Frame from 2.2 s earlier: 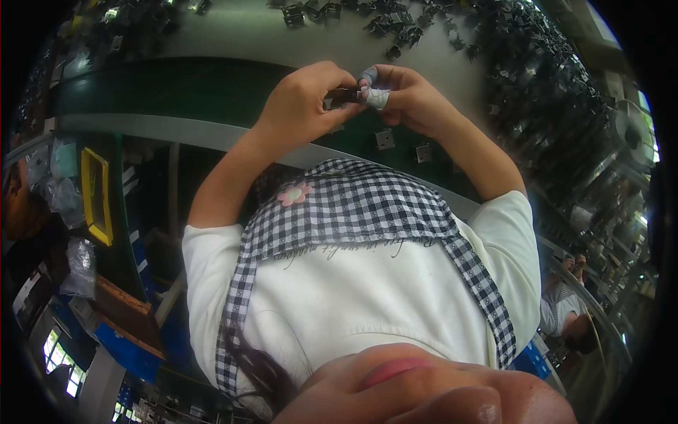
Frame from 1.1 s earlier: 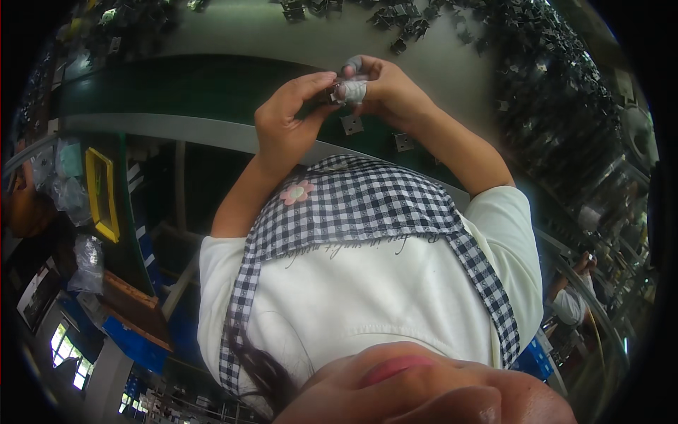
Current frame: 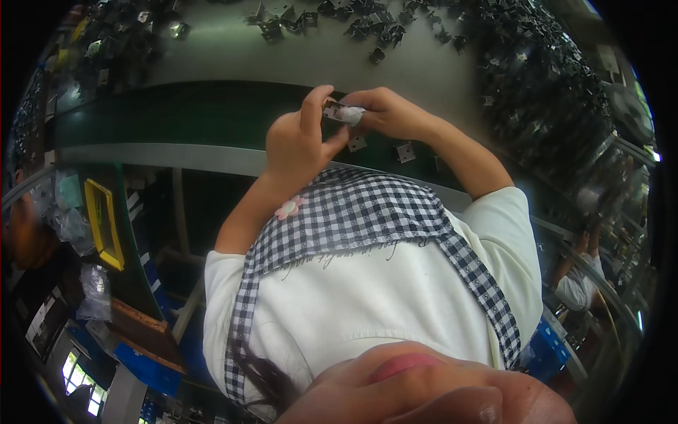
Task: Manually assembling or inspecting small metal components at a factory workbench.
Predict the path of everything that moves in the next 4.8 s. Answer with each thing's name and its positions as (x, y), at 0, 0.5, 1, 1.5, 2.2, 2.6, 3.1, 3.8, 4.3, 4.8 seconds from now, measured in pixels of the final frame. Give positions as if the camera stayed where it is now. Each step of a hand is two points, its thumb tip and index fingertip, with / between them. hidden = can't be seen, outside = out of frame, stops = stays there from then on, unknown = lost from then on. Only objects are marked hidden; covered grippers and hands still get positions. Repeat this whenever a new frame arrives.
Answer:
square metal bracket: (333, 110) (343, 120) (355, 133) (370, 148) stops
square metal bracket: hidden hidden hidden hidden hidden (289, 81) (305, 109) (321, 93) stops
small metal spring clip: hidden (392, 51) (354, 76) (298, 80) (323, 91) (314, 92) (312, 102) (326, 84) (322, 90) (324, 91)
left hand: (340, 125)/(320, 87) (341, 94)/(333, 73) (356, 93)/(348, 69) (289, 72)/(287, 61) (288, 36)/(269, 14) (295, 96)/(274, 88) (307, 118)/(301, 101) (343, 108)/(329, 67) (338, 111)/(319, 76) (337, 114)/(322, 74)
right hand: (355, 110)/(341, 103) (392, 57)/(394, 50) (356, 100)/(361, 85) (352, 94)/(339, 68) (327, 96)/(327, 83) (327, 95)/(324, 66) (321, 101)/(317, 75) (331, 85)/(313, 86) (326, 99)/(309, 85) (319, 93)/(309, 91)

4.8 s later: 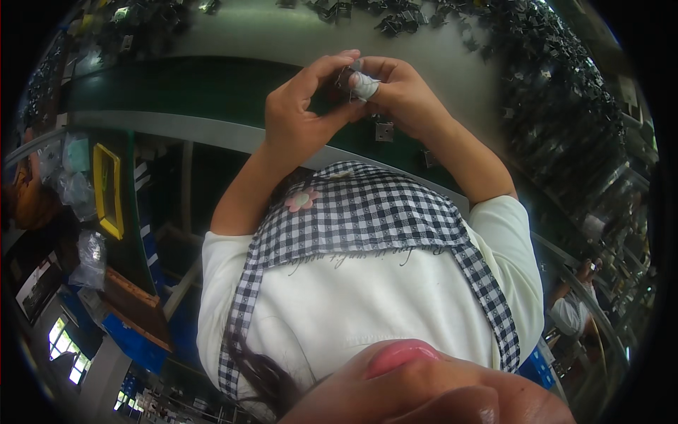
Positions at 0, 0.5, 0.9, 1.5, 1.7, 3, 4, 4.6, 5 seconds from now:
square metal bracket: (347, 82) (350, 76) (355, 77) (352, 124) stops
square metal bracket: hidden hidden hidden hidden hidden hidden (329, 90) (336, 111) (343, 109)
small metal spring clip: (327, 97) (327, 97) (327, 97) (327, 97) (401, 117) (334, 63) (320, 79) (334, 106) hidden
left hand: (361, 103)/(351, 60) (349, 70)/(331, 62) (368, 96)/(361, 52) (350, 109)/(336, 94) (351, 107)/(344, 93) (343, 105)/(347, 85) (327, 100)/(326, 75) (342, 122)/(348, 98) (357, 123)/(348, 87)
right hand: (346, 79)/(335, 77) (345, 83)/(338, 75) (357, 74)/(341, 78) (411, 111)/(400, 99) (409, 117)/(395, 110) (347, 99)/(346, 90) (344, 86)/(347, 72) (345, 111)/(334, 100) (347, 104)/(336, 108)

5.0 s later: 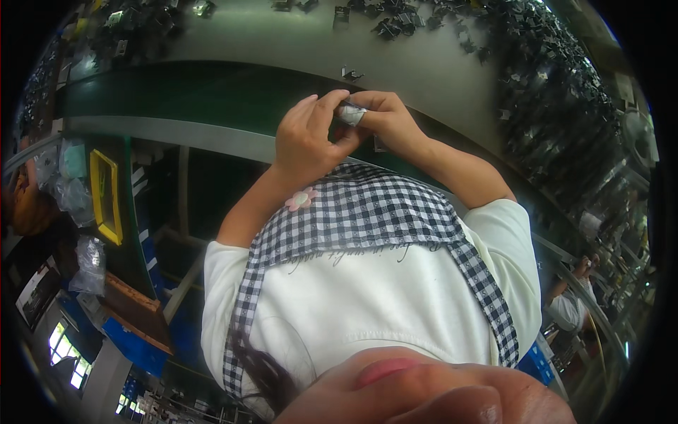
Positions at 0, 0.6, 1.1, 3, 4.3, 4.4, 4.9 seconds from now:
square metal bracket: (341, 114) (398, 145) stops
square metal bracket: (341, 15) (341, 15) (341, 15) (321, 83) (333, 90) (337, 91) (346, 89)
small metal spring clip: (352, 74) (350, 75) (339, 89) (363, 91) (342, 88) (343, 89) (349, 90)
left hand: (355, 128)/(346, 93) (347, 106)/(337, 79) (332, 103)/(334, 86) (325, 95)/(318, 73) (339, 99)/(334, 75) (341, 99)/(337, 79) (349, 105)/(353, 80)
right hand: (345, 110)/(334, 112) (348, 89)/(352, 79) (345, 109)/(343, 96) (374, 91)/(359, 80) (344, 84)/(342, 74) (346, 85)/(343, 74) (351, 91)/(345, 74)

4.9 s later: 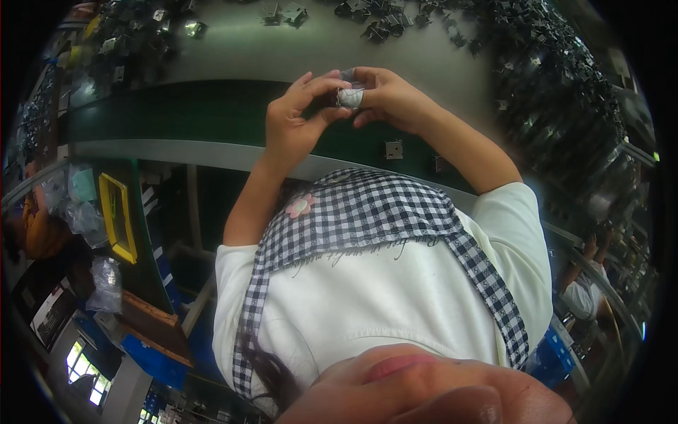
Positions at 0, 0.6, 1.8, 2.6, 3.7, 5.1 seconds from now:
square metal bracket: (337, 98) (337, 103) (345, 135) stops
small metal spring clip: hidden hidden (345, 97) (464, 12) (341, 107) hidden
left hand: (343, 112)/(344, 87) (350, 124)/(329, 88) (343, 107)/(344, 86) outside (334, 123)/(330, 99) (344, 129)/(330, 97)
right hand: (344, 98)/(338, 80) (348, 107)/(341, 111) (352, 98)/(344, 91) (459, 7)/(464, 6) (346, 105)/(353, 92) (342, 118)/(337, 124)

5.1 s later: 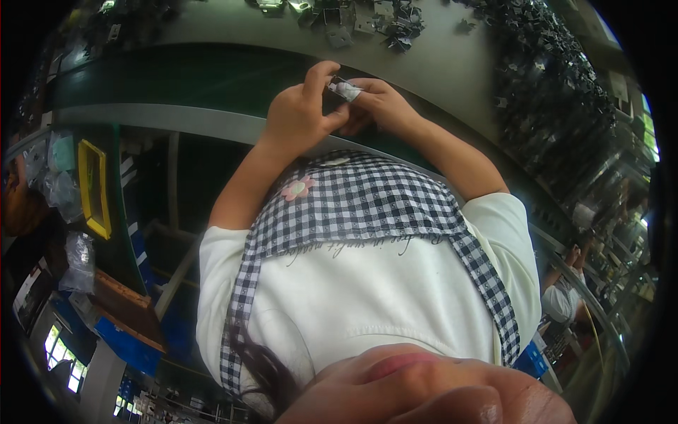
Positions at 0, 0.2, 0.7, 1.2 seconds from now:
square metal bracket: (335, 87) (325, 98) (329, 100) (334, 104)
small metal spring clip: hidden hidden (408, 53) (343, 76)
left hand: (344, 105)/(334, 70) (335, 99)/(314, 75) (361, 82)/(355, 59) (345, 67)/(342, 57)
right hand: (343, 93)/(336, 100) (399, 53)/(392, 43) (429, 54)/(419, 42) (386, 70)/(378, 48)

